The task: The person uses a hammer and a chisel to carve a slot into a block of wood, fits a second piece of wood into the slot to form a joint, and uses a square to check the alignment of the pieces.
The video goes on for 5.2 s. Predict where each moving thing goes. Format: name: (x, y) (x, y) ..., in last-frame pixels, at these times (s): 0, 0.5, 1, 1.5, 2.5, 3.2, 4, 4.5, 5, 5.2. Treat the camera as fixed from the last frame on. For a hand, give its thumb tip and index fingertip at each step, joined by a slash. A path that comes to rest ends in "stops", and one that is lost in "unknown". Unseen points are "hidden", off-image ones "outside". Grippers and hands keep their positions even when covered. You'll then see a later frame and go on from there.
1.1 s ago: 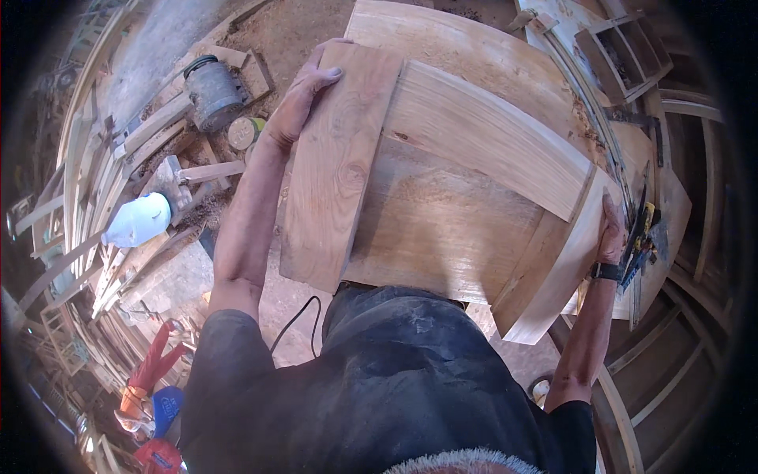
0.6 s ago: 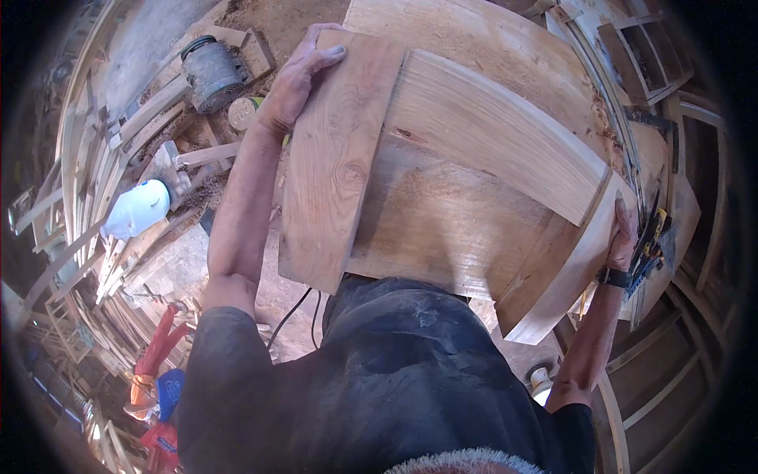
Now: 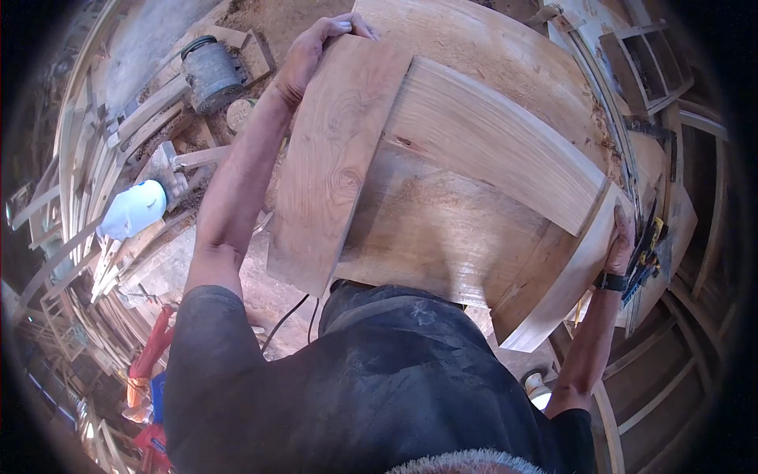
wooden frame assembly of joined boards: (441, 199) (455, 205) (459, 209) (461, 202) (459, 202) (445, 183) (474, 219) stops
hammer with dark patterned handle: (637, 276) (637, 276) (637, 276) (637, 276) (637, 276) (637, 276) (645, 275) (658, 263) (640, 292) (640, 300)
left hand: (343, 17)/(370, 36) (333, 21)/(358, 35) (298, 48)/(325, 43) (328, 48)/(350, 55) (352, 66)/(349, 61) (332, 66)/(330, 58) (486, 255)/(498, 242) (490, 253)/(501, 245) stops
right hand: (620, 206)/(618, 186) (616, 204)/(618, 184) (634, 201)/(623, 176) (620, 195)/(616, 174) (619, 198)/(613, 175) (622, 311)/(630, 294) (628, 268)/(640, 258) (651, 265)/(655, 252) (635, 291)/(646, 276) (629, 298)/(641, 282)

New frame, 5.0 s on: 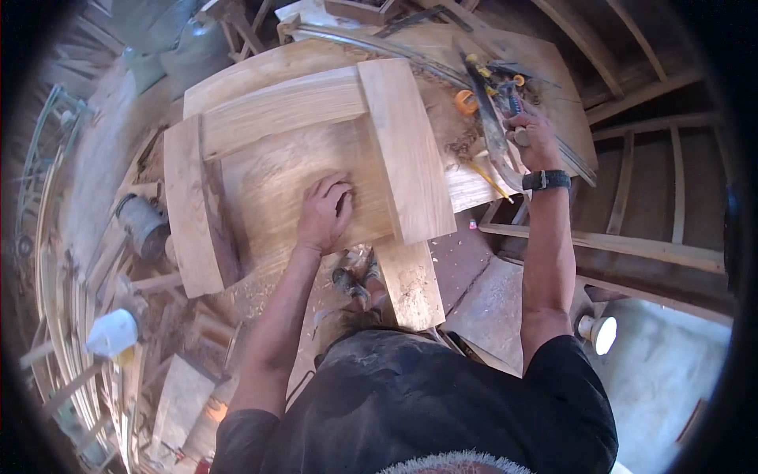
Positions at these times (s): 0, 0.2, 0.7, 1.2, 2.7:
hammer with dark patterned handle: (515, 109) (524, 113) (546, 119) (566, 145) (552, 167)
left hand: (348, 195)/(350, 183) (350, 194)/(351, 182) (346, 191)/(347, 180) (336, 186)/(334, 174) (319, 197)/(313, 187)
right hand: (513, 114)/(511, 99) (517, 125)/(514, 107) (558, 146)/(549, 121) (570, 178)/(573, 146) (426, 33)/(423, 14)

